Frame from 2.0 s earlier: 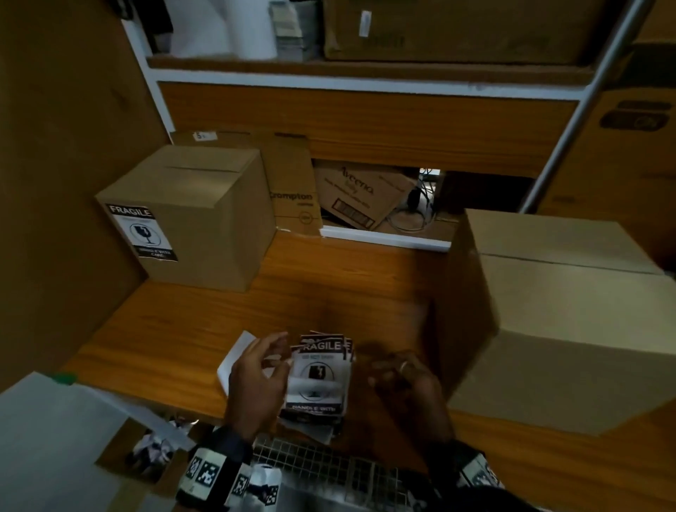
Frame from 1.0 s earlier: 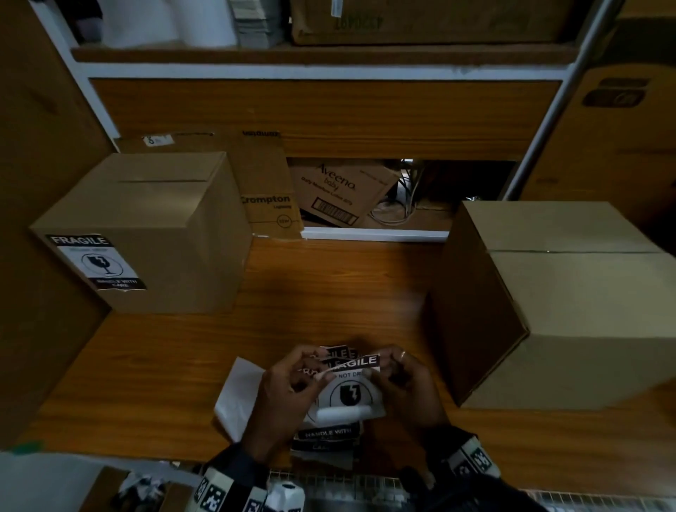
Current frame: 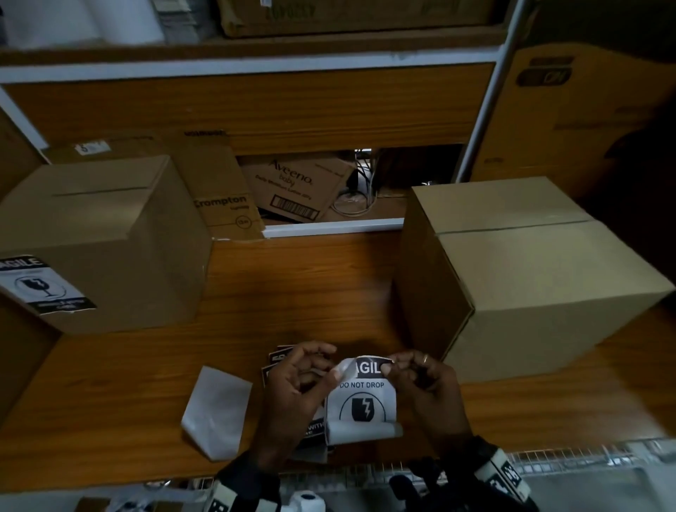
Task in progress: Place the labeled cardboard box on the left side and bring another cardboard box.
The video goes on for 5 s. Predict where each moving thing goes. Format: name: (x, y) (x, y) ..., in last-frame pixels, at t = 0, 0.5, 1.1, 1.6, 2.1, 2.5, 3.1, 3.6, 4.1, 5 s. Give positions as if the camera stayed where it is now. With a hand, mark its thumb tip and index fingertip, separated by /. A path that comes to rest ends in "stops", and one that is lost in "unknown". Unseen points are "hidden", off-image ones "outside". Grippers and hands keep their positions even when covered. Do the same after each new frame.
curled fragile label: (361, 400) (352, 424) (348, 447) outside (287, 488) (285, 451) (326, 413) (392, 434) (519, 408) (515, 358)
white label backing paper: hidden hidden (333, 405) (284, 444) (218, 401) (218, 413) (211, 440) (224, 443) stops
left hand: (339, 371)/(332, 356) (343, 386)/(335, 372) (309, 393)/(330, 382) (301, 494)/(266, 410) (216, 438)/(196, 366) (202, 444)/(211, 371) (205, 443)/(216, 413) (242, 417)/(242, 397) (440, 394)/(447, 358) (489, 323)/(486, 291)
right hand: (387, 370)/(386, 366) (361, 389)/(355, 384) (379, 436)/(382, 410) outside (335, 486)/(305, 490) (332, 431)/(300, 441) (324, 418)/(332, 376) (396, 430)/(408, 391) (533, 388)/(533, 387) (524, 333)/(521, 334)

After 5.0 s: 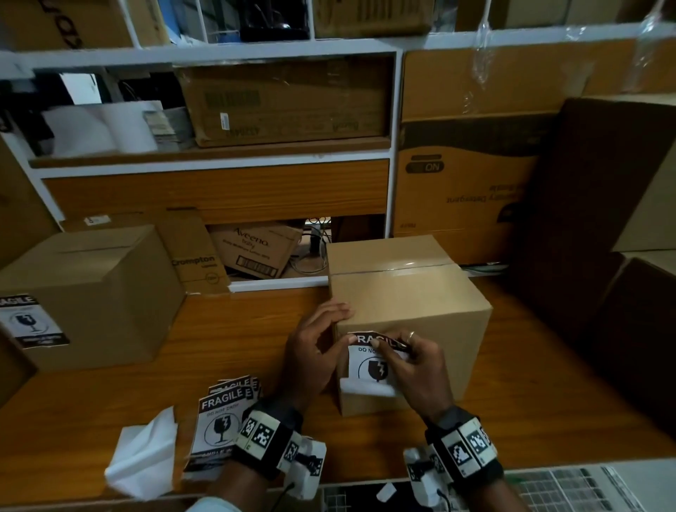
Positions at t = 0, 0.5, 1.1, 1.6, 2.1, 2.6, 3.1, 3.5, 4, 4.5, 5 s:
taped brown cardboard box: (404, 317) (404, 317) (404, 317) (404, 317) (404, 317) (404, 317) (404, 317) (404, 317) (404, 317) (397, 316) (334, 282)
curled fragile label: (373, 365) (373, 360) (376, 359) (373, 356) (374, 355) (375, 353) (376, 353) (376, 353) (376, 352) (373, 350) (298, 320)
left hand: (351, 337)/(349, 311) (350, 334)/(346, 314) (348, 327)/(347, 314) (366, 372)/(344, 311) (372, 372)/(345, 314) (383, 391)/(344, 313) (363, 346)/(344, 311) (337, 325)/(342, 312) (331, 327)/(342, 313) (354, 349)/(348, 305) (278, 319)/(268, 273)
right hand: (379, 344)/(377, 345) (397, 339)/(419, 325) (397, 325)/(396, 309) (392, 377)/(398, 309) (369, 374)/(396, 308) (393, 365)/(403, 309) (384, 354)/(398, 310) (396, 349)/(406, 306) (403, 314)/(407, 308) (434, 353)/(450, 292) (369, 323)/(388, 261)

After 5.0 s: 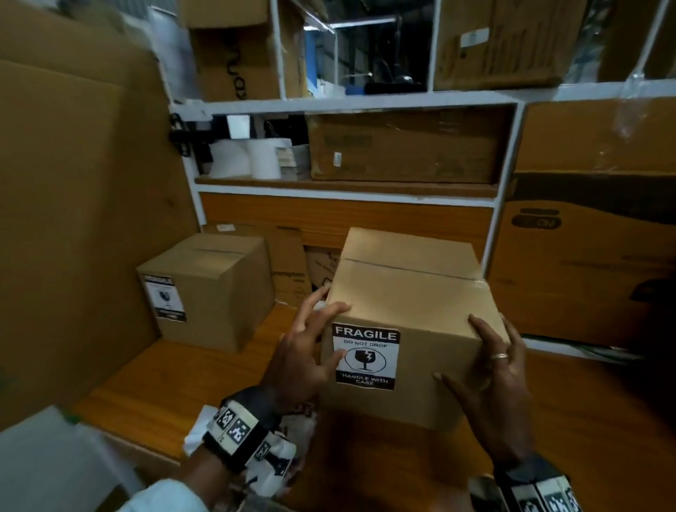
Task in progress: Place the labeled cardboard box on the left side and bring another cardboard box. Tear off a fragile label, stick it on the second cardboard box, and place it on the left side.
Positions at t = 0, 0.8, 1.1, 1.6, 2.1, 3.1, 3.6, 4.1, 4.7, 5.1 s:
taped brown cardboard box: (409, 325) (214, 208) (193, 216) (199, 219) (195, 209) stops
curled fragile label: (365, 356) (154, 226) (139, 219) (140, 209) (134, 205) stops
left hand: (347, 350)/(346, 304) (133, 221)/(115, 177) (119, 217)/(99, 177) (151, 273)/(131, 238) (166, 300)/(163, 274) outside outside outside outside outside
right hand: (438, 379)/(471, 319) (224, 234)/(238, 181) (200, 227)/(204, 176) (204, 255)/(188, 220) (226, 290)/(217, 262) outside outside outside outside outside

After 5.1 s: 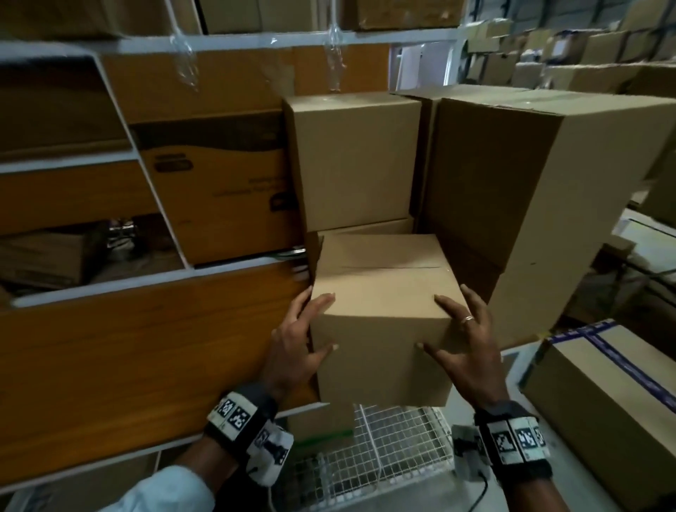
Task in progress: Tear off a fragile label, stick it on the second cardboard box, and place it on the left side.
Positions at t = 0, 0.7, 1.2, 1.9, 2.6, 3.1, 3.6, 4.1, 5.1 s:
plain brown cardboard box: (386, 315) (229, 335) (98, 362) (127, 317) (157, 306) stops
left hand: (337, 348)/(331, 295) (131, 392)/(102, 325) outside (22, 354)/(5, 309) outside outside outside outside outside
right hand: (420, 348)/(436, 298) (237, 381)/(255, 316) (72, 399)/(81, 336) (114, 337)/(120, 292) (51, 356)/(65, 328) outside outside outside outside

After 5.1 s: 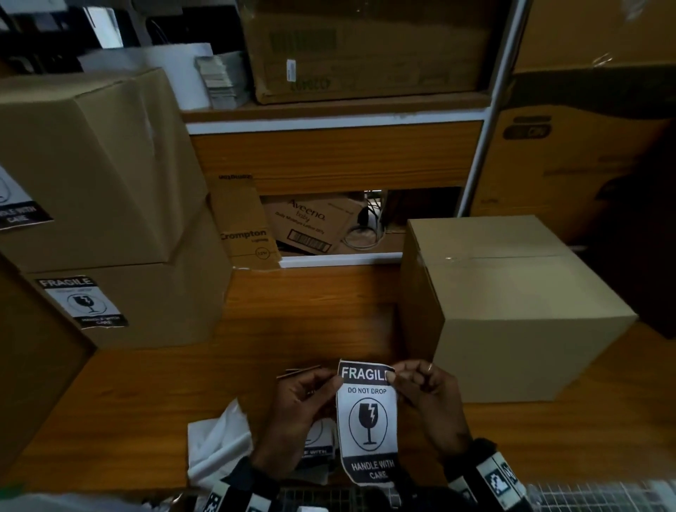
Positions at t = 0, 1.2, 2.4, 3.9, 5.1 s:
flat fragile label: (367, 421) (380, 432) (342, 376) (365, 375) (333, 372)
left hand: (338, 384)/(346, 380) (345, 378)/(351, 383) (316, 417)/(313, 410) (333, 416)/(337, 411) (335, 417)/(339, 412)
right hand: (390, 375)/(393, 375) (399, 378)/(400, 374) (368, 387)/(378, 356) (359, 420)/(378, 366) (342, 417)/(343, 411)

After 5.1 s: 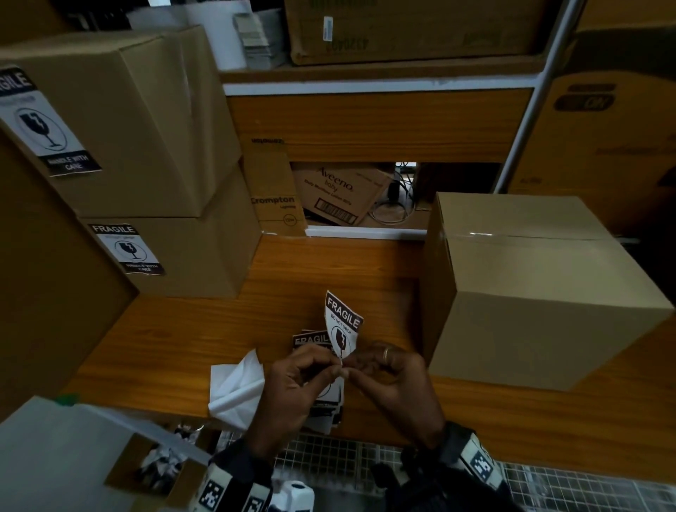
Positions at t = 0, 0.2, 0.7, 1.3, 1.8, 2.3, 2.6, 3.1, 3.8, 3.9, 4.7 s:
flat fragile label: (341, 331) (338, 333) (386, 334) (363, 339) (371, 331) (348, 341) (349, 338) (335, 346) (321, 347) (322, 343) (310, 344)
left hand: (339, 372)/(343, 368) (340, 372)/(345, 368) (337, 368)/(335, 373) (332, 364)/(338, 365) (343, 372)/(345, 371) (336, 376)/(327, 386) (329, 371)/(331, 374) (340, 384)/(342, 369) (309, 381)/(319, 364) (306, 375)/(315, 357) (314, 378)/(314, 370)
right hand: (345, 372)/(346, 367) (348, 371)/(349, 375) (353, 364)/(349, 364) (365, 356)/(360, 361) (356, 376)/(357, 365) (364, 370)/(363, 371) (361, 363)/(359, 364) (350, 381)/(350, 385) (333, 371)/(338, 381) (329, 367)/(332, 376) (325, 376)/(327, 381)

